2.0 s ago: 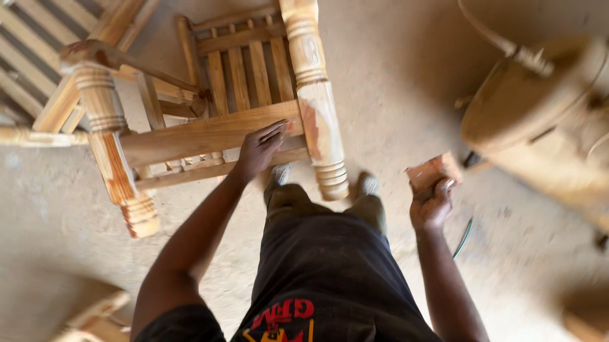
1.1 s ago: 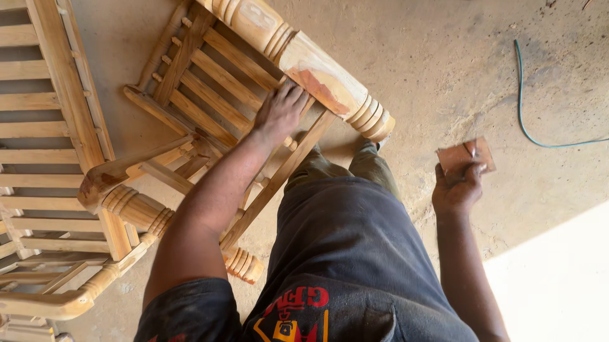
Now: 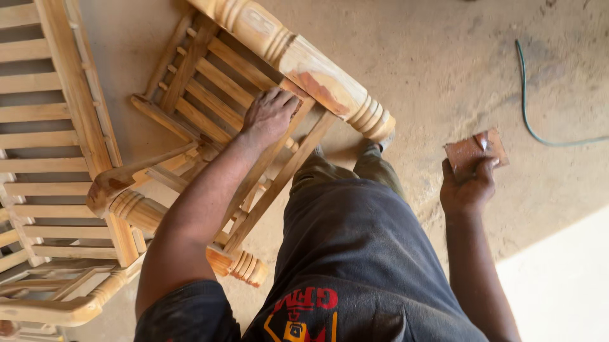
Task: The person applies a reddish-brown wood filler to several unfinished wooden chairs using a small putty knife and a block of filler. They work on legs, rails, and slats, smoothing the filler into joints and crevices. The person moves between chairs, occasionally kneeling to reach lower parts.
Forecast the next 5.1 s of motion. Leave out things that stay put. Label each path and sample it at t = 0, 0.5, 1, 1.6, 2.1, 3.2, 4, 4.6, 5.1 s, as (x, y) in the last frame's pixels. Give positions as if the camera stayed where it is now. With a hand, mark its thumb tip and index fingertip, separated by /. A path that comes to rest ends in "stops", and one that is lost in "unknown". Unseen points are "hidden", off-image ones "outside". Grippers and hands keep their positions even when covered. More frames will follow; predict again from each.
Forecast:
thin metal putty scraper: (290, 88) (298, 94) (291, 99) hidden hidden (352, 95) (325, 140) (339, 117) (412, 44)
square plate of reddish-brown filler: (476, 153) (472, 156) (481, 155) (469, 141) (481, 150) (402, 78) (349, 93) (452, 39) outside
left hand: (288, 108)/(296, 96) (307, 114)/(310, 98) (287, 110)/(294, 97) (304, 103)/(301, 95) (299, 104)/(294, 102) (358, 105)/(355, 80) (336, 149)/(320, 131) (345, 119)/(339, 104) (418, 45)/(409, 31)
right hand: (495, 158)/(483, 144) (492, 161)/(479, 150) (503, 162)/(488, 149) (490, 147)/(477, 134) (502, 156)/(488, 142) (422, 66)/(396, 67) (358, 74)/(335, 82) (474, 25)/(449, 26) outside

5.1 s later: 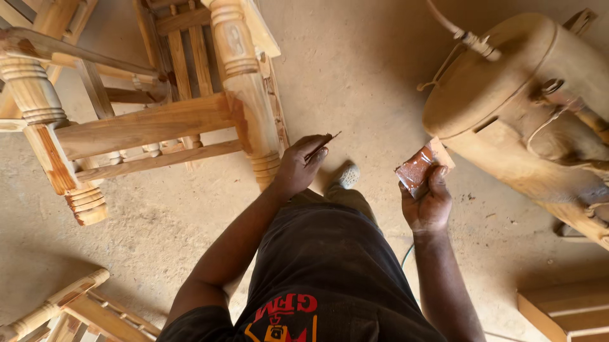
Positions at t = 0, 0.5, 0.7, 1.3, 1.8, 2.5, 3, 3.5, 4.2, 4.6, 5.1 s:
thin metal putty scraper: (323, 145) (324, 125) (336, 82) outside outside outside outside outside outside outside outside
square plate of reddish-brown filler: (424, 167) (438, 123) (452, 74) outside outside outside outside outside outside outside outside
left hand: (325, 149)/(328, 136) (328, 126)/(330, 114) (339, 87)/(341, 76) outside outside outside outside outside outside outside outside
right hand: (444, 165)/(429, 152) (463, 119)/(442, 109) (479, 67)/(457, 58) outside outside outside outside outside outside outside outside

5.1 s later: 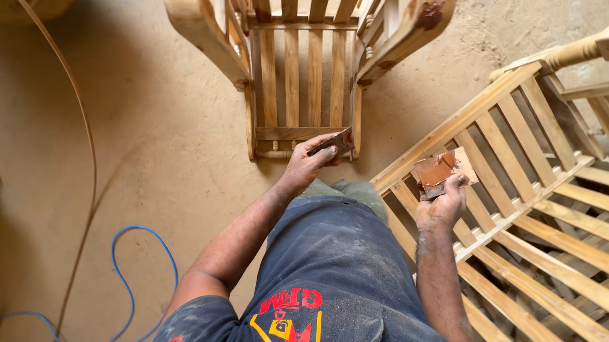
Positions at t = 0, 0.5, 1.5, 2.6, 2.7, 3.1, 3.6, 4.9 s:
thin metal putty scraper: (332, 144) (361, 84) (395, 35) (400, 46) (394, 38) (422, 49) (412, 48) (322, 92)
square plate of reddish-brown filler: (444, 172) (451, 136) (480, 149) (473, 149) (471, 146) (455, 143) (453, 139) (378, 75)
left hand: (334, 149)/(341, 136) (362, 94)/(366, 80) (398, 37)/(400, 38) (396, 44)/(402, 34) (396, 48)/(400, 34) (428, 60)/(427, 35) (419, 59)/(416, 43) (322, 93)/(319, 79)
right hand: (459, 172)/(458, 166) (461, 129)/(452, 127) (486, 142)/(478, 143) (481, 141)/(472, 142) (479, 140)/(471, 140) (468, 137)/(455, 140) (465, 134)/(454, 134) (394, 60)/(367, 65)

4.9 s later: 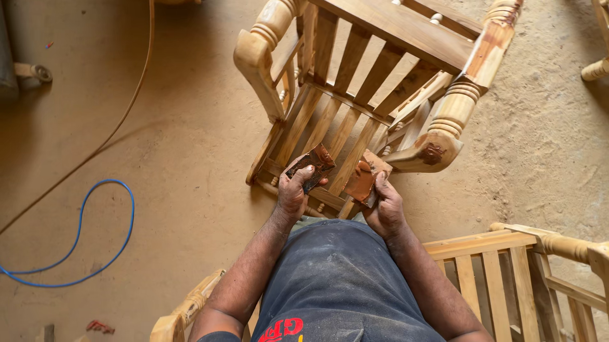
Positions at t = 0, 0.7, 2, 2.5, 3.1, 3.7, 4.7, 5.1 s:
thin metal putty scraper: (312, 166) (362, 161) (356, 226) (371, 227) (347, 254) (372, 208) (469, 183) (496, 179)
square plate of reddish-brown filler: (367, 177) (376, 179) (360, 232) (372, 234) (358, 261) (377, 221) (468, 198) (488, 188)
slatted wooden armchair with filler patches: (357, 95) (357, 95) (357, 95) (355, 181) (334, 166) (350, 93) outside outside
left hand: (311, 167)/(317, 155) (344, 155)/(373, 156) (294, 197)/(282, 193) (296, 202)/(287, 195) (305, 214)/(295, 215) (319, 174)/(295, 170) outside outside
right hand: (384, 173)/(364, 164) (391, 175)/(372, 168) (368, 227)/(365, 224) (380, 229)/(375, 228) (366, 257)/(358, 253) (391, 218)/(376, 210) (488, 203)/(472, 190) (502, 194)/(499, 186)

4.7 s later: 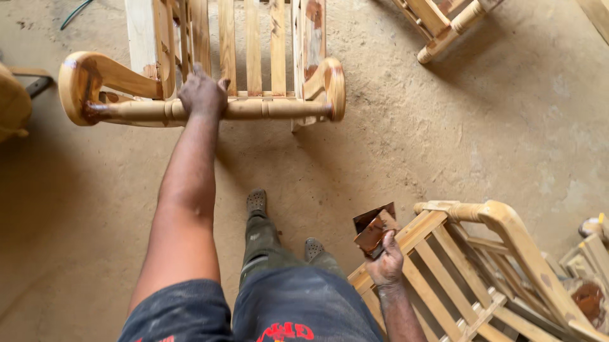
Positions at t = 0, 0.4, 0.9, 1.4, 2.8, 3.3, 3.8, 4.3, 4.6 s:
thin metal putty scraper: (372, 219) (390, 208) (422, 115) (405, 32) (465, 14) (418, 35) outside outside outside
square plate of reddish-brown filler: (377, 233) (387, 219) (413, 130) (395, 50) (448, 32) (410, 49) outside outside (483, 1)
slatted wooden armchair with filler patches: (233, 62) (234, 39) (234, 45) (251, 49) (267, 43) (266, 49) (267, 13) (271, 8) (286, 21)
left hand: (228, 79)/(192, 61) (246, 39)/(210, 2) (242, 31)/(202, 4) (248, 38)/(204, 10) (285, 50)/(266, 33) (256, 48)/(225, 32) outside outside (313, 17)/outside
right hand: (393, 233)/(378, 222) (399, 224)/(394, 212) (426, 129)/(422, 124) (404, 53)/(400, 48) (449, 35)/(441, 41) (418, 49)/(408, 66) outside outside (482, 9)/(485, 8)

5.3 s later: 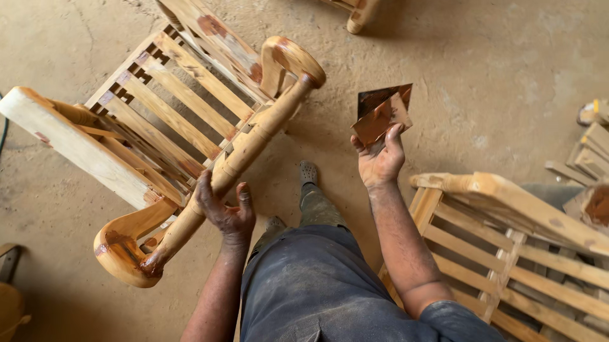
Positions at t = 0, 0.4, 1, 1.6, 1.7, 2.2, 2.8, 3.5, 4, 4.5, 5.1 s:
thin metal putty scraper: (383, 103) (364, 183) (406, 168) (446, 119) (447, 127) (454, 202) (434, 288) outside outside outside outside
square plate of reddish-brown filler: (382, 122) (370, 205) (414, 203) (438, 192) (437, 196) (431, 232) (412, 303) outside outside outside outside
left hand: (245, 183)/(209, 173) (334, 184)/(344, 173) (389, 148)/(392, 154) (440, 116)/(449, 107) (444, 125)/(453, 116) (441, 195)/(457, 195) (427, 274)/(430, 288) outside outside outside outside
right hand: (400, 124)/(384, 113) (393, 205)/(369, 188) (432, 210)/(412, 194) (452, 207)/(445, 190) (450, 211)/(445, 194) (438, 246)/(436, 232) (411, 322)/(415, 304) outside outside outside outside

